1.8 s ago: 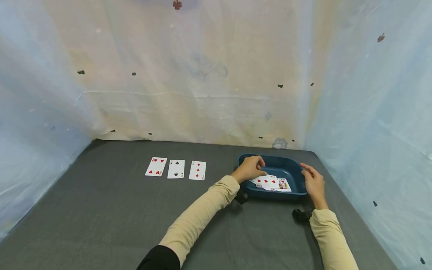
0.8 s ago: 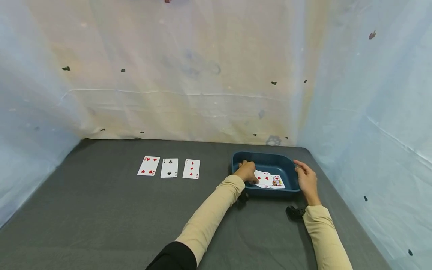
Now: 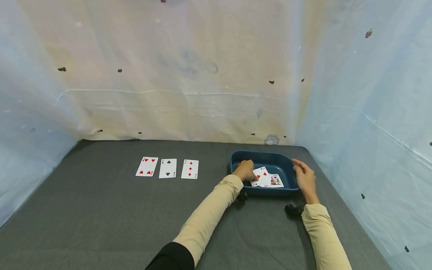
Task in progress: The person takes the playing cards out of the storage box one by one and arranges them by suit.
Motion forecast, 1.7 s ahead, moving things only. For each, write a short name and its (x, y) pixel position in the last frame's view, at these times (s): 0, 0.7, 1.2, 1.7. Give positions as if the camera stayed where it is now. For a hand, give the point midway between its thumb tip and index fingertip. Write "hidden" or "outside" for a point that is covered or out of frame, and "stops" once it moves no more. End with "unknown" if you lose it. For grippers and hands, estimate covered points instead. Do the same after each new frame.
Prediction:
three of hearts playing card: (261, 176) (260, 166) (263, 164) (256, 159)
left hand: (253, 176) (255, 164) (255, 163) (247, 160)

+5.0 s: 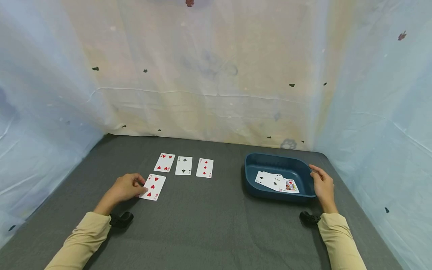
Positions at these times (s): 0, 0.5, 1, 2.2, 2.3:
left hand: (141, 189) (146, 183) (163, 171) (220, 161) (223, 161)

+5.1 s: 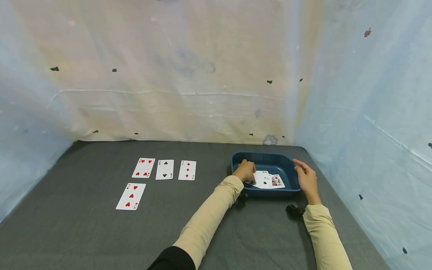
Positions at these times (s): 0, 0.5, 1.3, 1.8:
left hand: (253, 179) (255, 179) (256, 172) (257, 169)

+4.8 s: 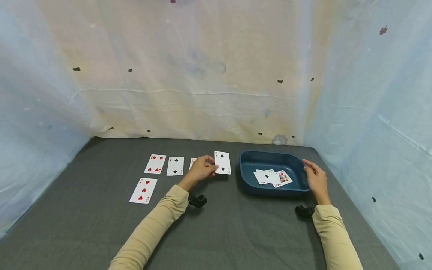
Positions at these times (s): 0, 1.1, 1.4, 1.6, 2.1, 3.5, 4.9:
two of spades playing card: (223, 163) (222, 171) stops
left hand: (214, 166) (212, 171) (212, 171) (212, 171) (216, 166) (251, 158) (264, 172)

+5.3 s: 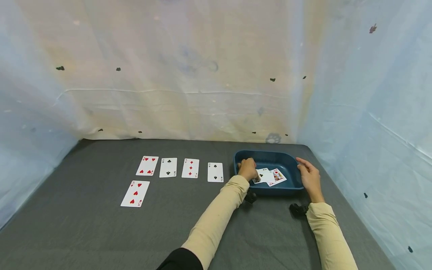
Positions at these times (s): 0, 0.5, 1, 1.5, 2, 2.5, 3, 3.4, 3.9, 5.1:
ace of clubs playing card: (262, 175) (262, 176) (263, 176) (265, 174) (267, 167) (266, 163) (258, 159) (246, 162) (220, 163) (172, 183)
left hand: (256, 175) (256, 179) (256, 177) (255, 172) (256, 169) (257, 166) (248, 163) (235, 167) (210, 171) (160, 190)

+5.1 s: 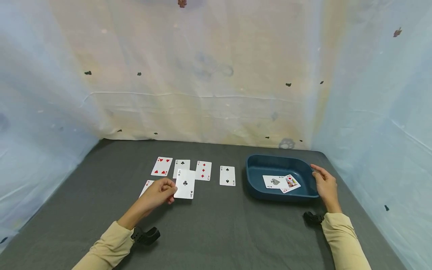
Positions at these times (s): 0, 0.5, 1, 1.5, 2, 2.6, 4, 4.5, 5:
ace of clubs playing card: (185, 184) (178, 191) (177, 196) stops
left hand: (173, 190) (164, 197) (162, 199) (163, 194) (174, 184) (201, 174) (264, 162) (274, 168) (274, 175)

